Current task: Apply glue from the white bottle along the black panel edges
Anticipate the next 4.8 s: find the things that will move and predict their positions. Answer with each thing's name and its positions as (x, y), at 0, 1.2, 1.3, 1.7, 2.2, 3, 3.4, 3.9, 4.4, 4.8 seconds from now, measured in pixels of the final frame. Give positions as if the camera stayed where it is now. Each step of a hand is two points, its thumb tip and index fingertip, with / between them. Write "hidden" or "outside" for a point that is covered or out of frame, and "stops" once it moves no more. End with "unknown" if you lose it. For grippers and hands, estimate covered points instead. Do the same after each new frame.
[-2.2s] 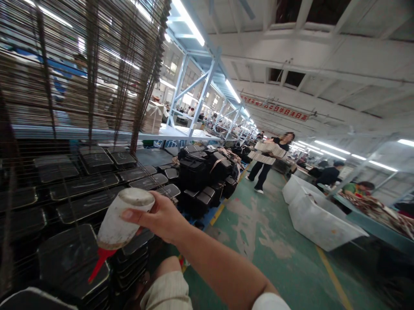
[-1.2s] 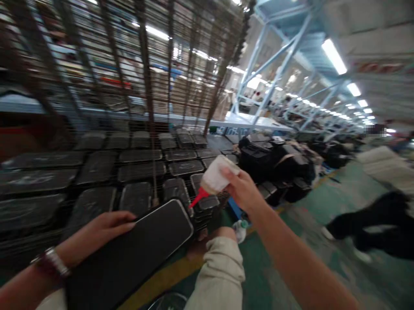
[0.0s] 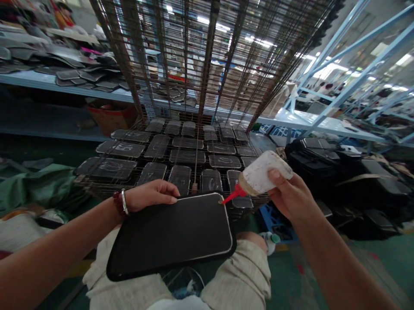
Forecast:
white glue bottle with red nozzle: (260, 176) (265, 191) (262, 192) (247, 203) (231, 224) (244, 219) (236, 229) (225, 241) (223, 224) (208, 227)
black rounded rectangular panel: (172, 236) (180, 224) (180, 224) (181, 220) (180, 212) (177, 200) (179, 201) (178, 203) (174, 198) (182, 191)
left hand: (179, 203)/(179, 202) (172, 200)/(170, 200) (172, 200)/(169, 200) (171, 200)/(169, 199) (168, 199)/(166, 199) (161, 202)/(162, 201) (162, 205)/(160, 206) (162, 207)/(159, 209) (161, 205)/(157, 205) (181, 201)/(175, 203)
right hand: (271, 171)/(264, 165) (276, 187)/(271, 182) (272, 187)/(268, 184) (256, 200)/(255, 194) (237, 226)/(239, 212) (249, 218)/(251, 208) (239, 232)/(244, 219) (228, 247)/(240, 224) (238, 217)/(232, 213) (224, 219)/(216, 212)

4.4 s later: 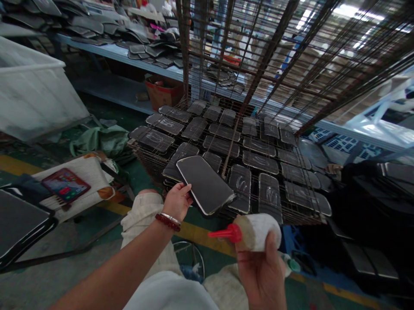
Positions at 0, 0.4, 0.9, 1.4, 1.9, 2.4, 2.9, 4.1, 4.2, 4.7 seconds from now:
white glue bottle with red nozzle: (254, 232) (235, 228) (246, 225) (256, 234) (330, 208) (318, 205) (303, 209) (274, 240) (276, 241) (276, 248)
black rounded rectangular panel: (204, 184) (214, 180) (221, 188) (209, 224) (195, 229) (195, 228) (201, 225) (203, 196) (202, 196) (205, 193)
left hand: (191, 186)/(188, 185) (211, 190)/(205, 189) (218, 208)/(215, 202) (209, 193)/(214, 186) (193, 202)/(210, 187) (193, 200)/(210, 189) (199, 198)/(213, 188) (196, 183)/(203, 174) (195, 183)/(202, 173) (192, 185)/(193, 177)
right hand: (278, 234)/(266, 225) (258, 229)/(247, 216) (264, 222)/(250, 210) (269, 217)/(248, 212) (361, 210)/(338, 192) (340, 205)/(331, 191) (319, 209)/(312, 199) (287, 245)/(288, 224) (288, 245)/(289, 226) (290, 253)/(284, 241)

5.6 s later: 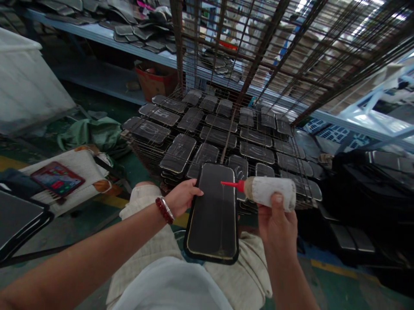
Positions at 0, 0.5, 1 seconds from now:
white glue bottle with red nozzle: (267, 191) (258, 202) (268, 200)
left hand: (206, 197)/(209, 187) (206, 188)/(209, 177) (207, 188)/(212, 176)
right hand: (276, 193)/(277, 187) (269, 198)/(267, 189) (277, 199)/(276, 189)

